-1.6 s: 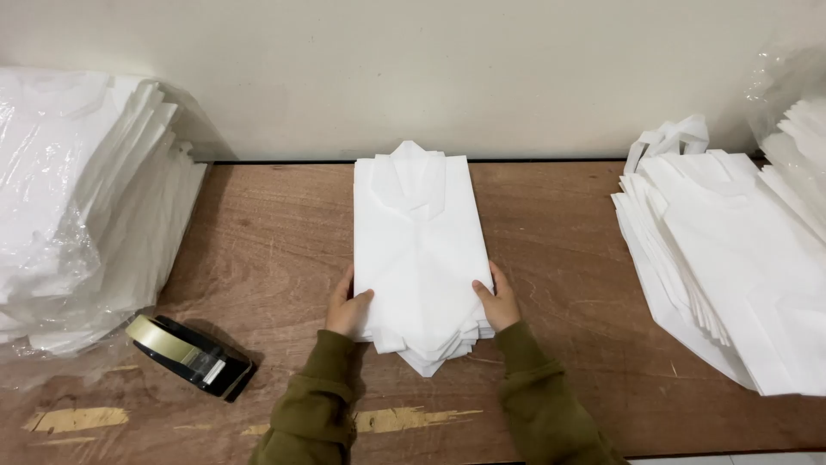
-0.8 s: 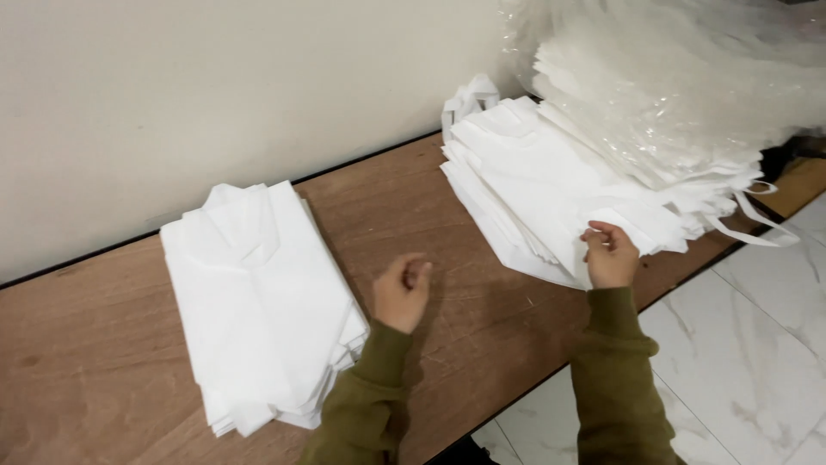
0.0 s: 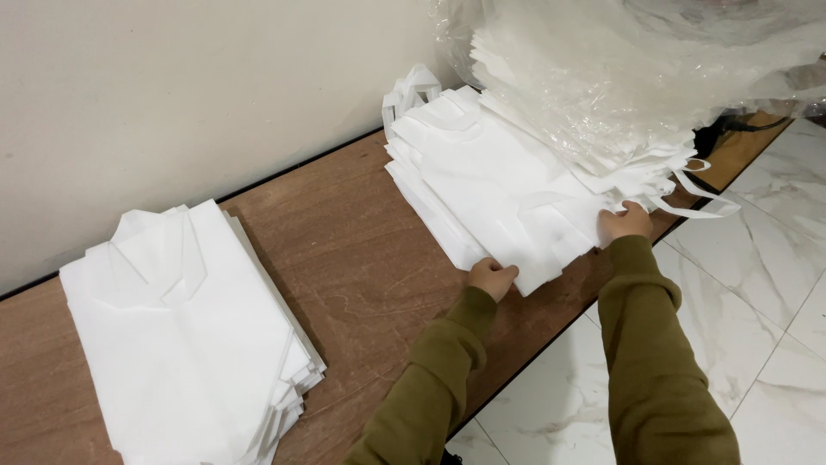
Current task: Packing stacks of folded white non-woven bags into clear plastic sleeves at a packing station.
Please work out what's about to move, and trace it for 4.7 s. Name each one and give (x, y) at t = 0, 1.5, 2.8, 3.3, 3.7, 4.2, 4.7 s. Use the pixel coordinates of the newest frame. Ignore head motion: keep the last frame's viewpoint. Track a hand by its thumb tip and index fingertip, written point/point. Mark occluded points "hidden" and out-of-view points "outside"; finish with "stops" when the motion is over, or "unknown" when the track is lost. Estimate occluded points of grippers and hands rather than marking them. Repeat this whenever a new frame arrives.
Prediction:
folded white non-woven bag: (506, 191) (313, 197) (175, 323) (183, 320) (176, 328) stops
left hand: (516, 272)/(506, 274) (244, 278)/(247, 273) (108, 423)/(105, 425) (113, 421)/(113, 429) (79, 433)/(68, 426) (109, 427)/(99, 412) (112, 426)/(99, 413)
right hand: (601, 215)/(625, 208) (422, 222)/(423, 220) (277, 330)/(289, 326) (287, 327)/(302, 321) (271, 331)/(288, 310) (270, 337)/(282, 317) (270, 338)/(283, 317)

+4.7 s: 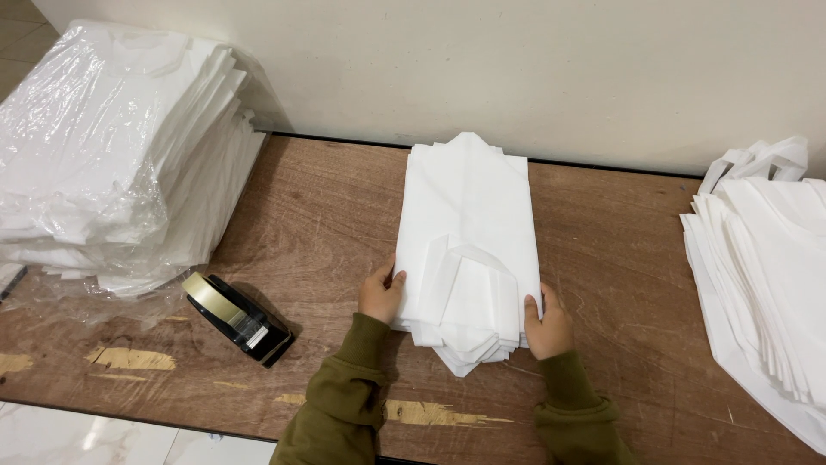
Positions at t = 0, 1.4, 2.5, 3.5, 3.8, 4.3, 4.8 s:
folded white non-woven bag: (790, 266) (790, 266) (790, 266) outside outside (813, 306) (786, 309)
left hand: (401, 273)/(393, 258) (401, 273)/(393, 258) (657, 304)/(651, 288) (824, 371)/(790, 337) (823, 354)/(770, 338) (748, 336)/(720, 307) (733, 337)/(711, 300)
right hand: (530, 294)/(540, 285) (532, 296)/(540, 285) (815, 363)/(821, 357) outside outside outside outside

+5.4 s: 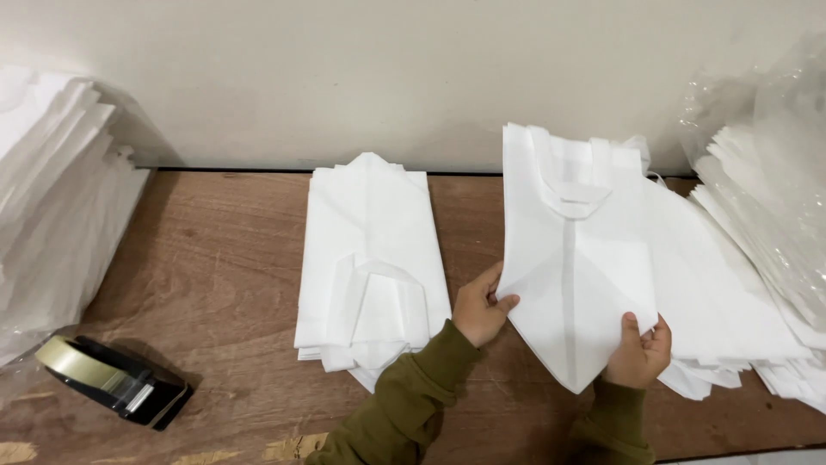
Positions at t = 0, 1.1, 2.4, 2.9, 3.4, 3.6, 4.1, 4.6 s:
folded white non-woven bag: (574, 248) (379, 225) (375, 262) stops
left hand: (517, 296)/(512, 258) (314, 296)/(295, 268) (319, 303)/(302, 284) (325, 305)/(303, 287) (278, 277)/(252, 278) (311, 292)/(296, 285) (311, 297)/(304, 289) (310, 298)/(303, 291)
right hand: (632, 316)/(651, 311) (437, 287)/(456, 276) (427, 295)/(447, 287) (429, 296)/(449, 288) (443, 291)/(453, 279) (438, 294)/(446, 282) (434, 301)/(437, 277) (433, 301)/(436, 278)

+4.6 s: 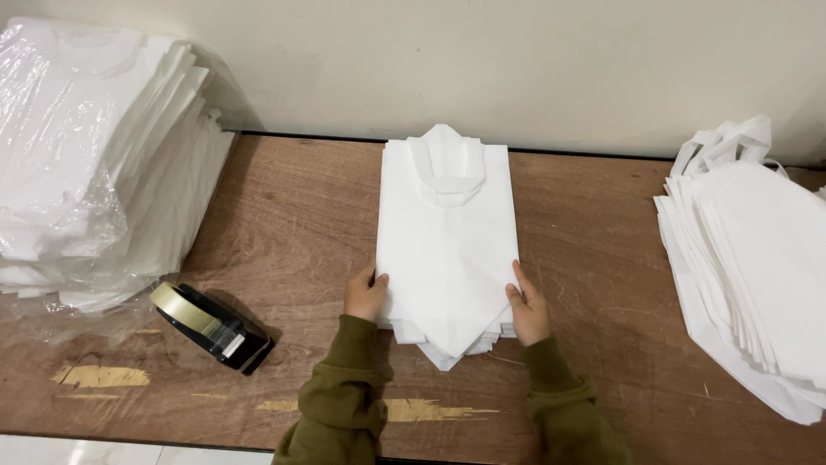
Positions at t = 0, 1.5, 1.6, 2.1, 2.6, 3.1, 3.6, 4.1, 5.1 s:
folded white non-woven bag: (769, 258) (769, 258) (769, 258) (786, 284) (779, 290) (767, 287) (779, 287) (785, 282) (769, 279)
left hand: (387, 272)/(378, 265) (742, 315)/(725, 305) (772, 336)/(741, 321) (799, 361)/(756, 338) (761, 382)/(746, 361) (757, 361)/(739, 348) (750, 339)/(730, 329) (758, 324)/(749, 312) (728, 307)/(702, 294)
right hand: (510, 287)/(514, 264) outside outside outside outside outside outside outside outside

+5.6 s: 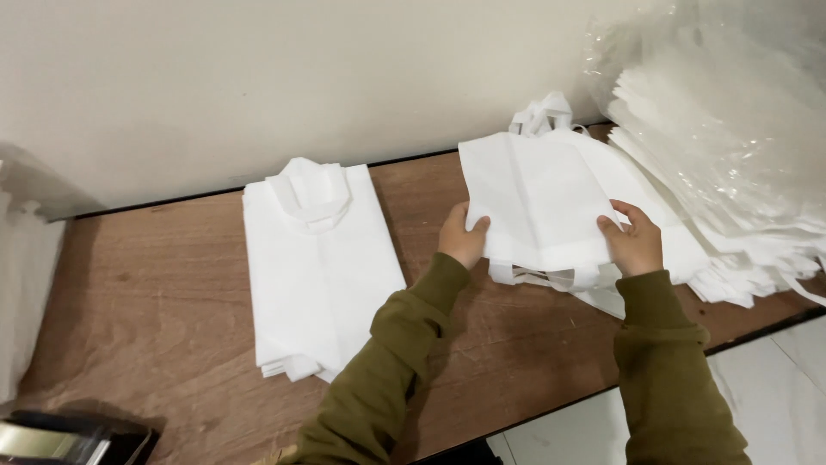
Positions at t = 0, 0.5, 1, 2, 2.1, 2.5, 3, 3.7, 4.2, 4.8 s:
folded white non-woven bag: (538, 200) (375, 156) (298, 199) (312, 253) (312, 255) (315, 252) (319, 253) stops
left hand: (486, 218)/(474, 206) (310, 214)/(300, 195) (245, 288)/(234, 273) (264, 318)/(253, 307) (266, 321)/(250, 309) (272, 324)/(252, 317) (276, 328)/(258, 320) (280, 326)/(261, 319) (405, 268)/(395, 258) (561, 271)/(564, 262)
right hand: (605, 217)/(614, 204) (452, 199)/(462, 175) (380, 252)/(390, 226) (389, 278)/(394, 264) (392, 278)/(396, 266) (395, 284)/(400, 270) (389, 289)/(396, 280) (383, 290)/(391, 280) (493, 262)/(499, 258) (696, 268)/(701, 267)

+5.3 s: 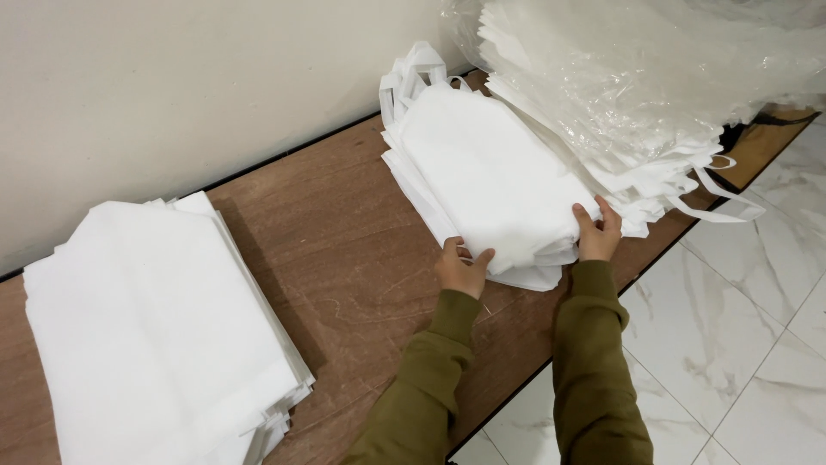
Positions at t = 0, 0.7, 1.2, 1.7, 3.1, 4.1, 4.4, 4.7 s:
folded white non-woven bag: (490, 178) (494, 184) (488, 191) (486, 210) outside (55, 397) (75, 384) (76, 384)
left hand: (491, 250)/(463, 243) (480, 260)/(460, 245) (476, 261)/(455, 247) (464, 263)/(443, 240) outside outside/(44, 464) outside/(92, 451) outside/(91, 458)
right hand: (577, 203)/(597, 198) (590, 222)/(612, 214) (585, 223)/(601, 217) (587, 220)/(605, 208) (184, 331)/(226, 290) (287, 347)/(285, 338) (289, 358)/(280, 348) (273, 368)/(277, 353)

